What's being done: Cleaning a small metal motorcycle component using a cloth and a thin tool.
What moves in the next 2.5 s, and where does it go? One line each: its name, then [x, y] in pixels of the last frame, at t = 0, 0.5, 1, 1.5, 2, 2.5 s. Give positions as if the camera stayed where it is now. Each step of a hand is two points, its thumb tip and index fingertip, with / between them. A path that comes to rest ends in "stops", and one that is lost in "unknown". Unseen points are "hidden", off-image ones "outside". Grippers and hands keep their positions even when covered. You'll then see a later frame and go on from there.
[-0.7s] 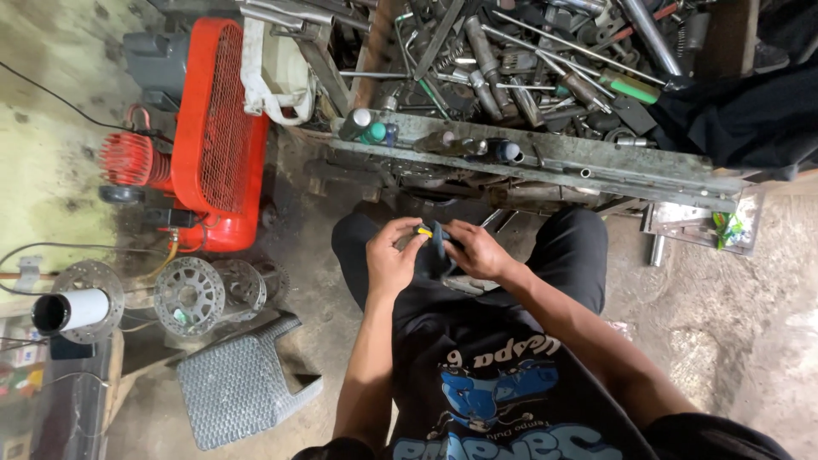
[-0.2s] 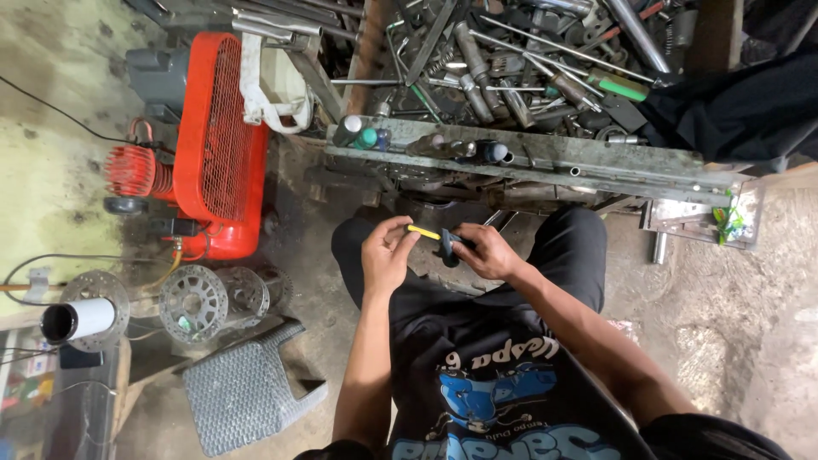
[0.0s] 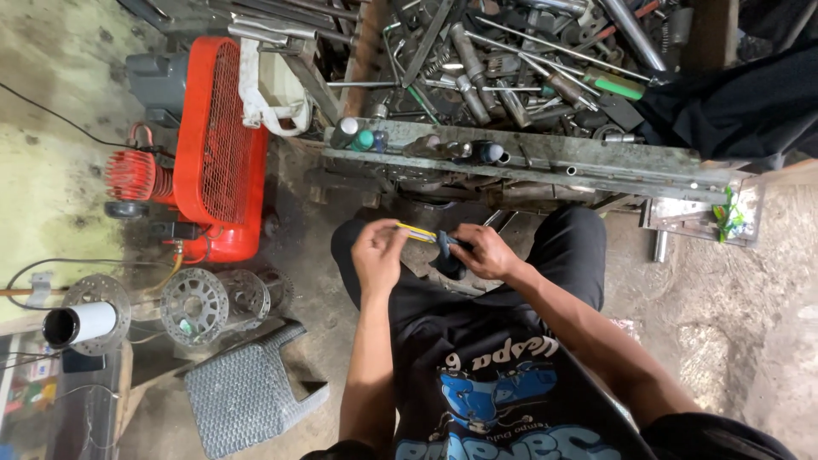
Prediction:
yellow-handled thin tool: [415, 231] [414, 236] [416, 238] [422, 237] [407, 233] [390, 222]
left hand: [405, 231]/[397, 222] [398, 225]/[391, 227] [409, 234]/[408, 224] [419, 235]/[414, 225] [395, 231]/[389, 230] [422, 240]/[433, 235]
right hand: [451, 248]/[451, 240] [441, 251]/[444, 246] [444, 251]/[441, 251] [447, 250]/[444, 256] [452, 248]/[454, 242] [446, 258]/[449, 256]

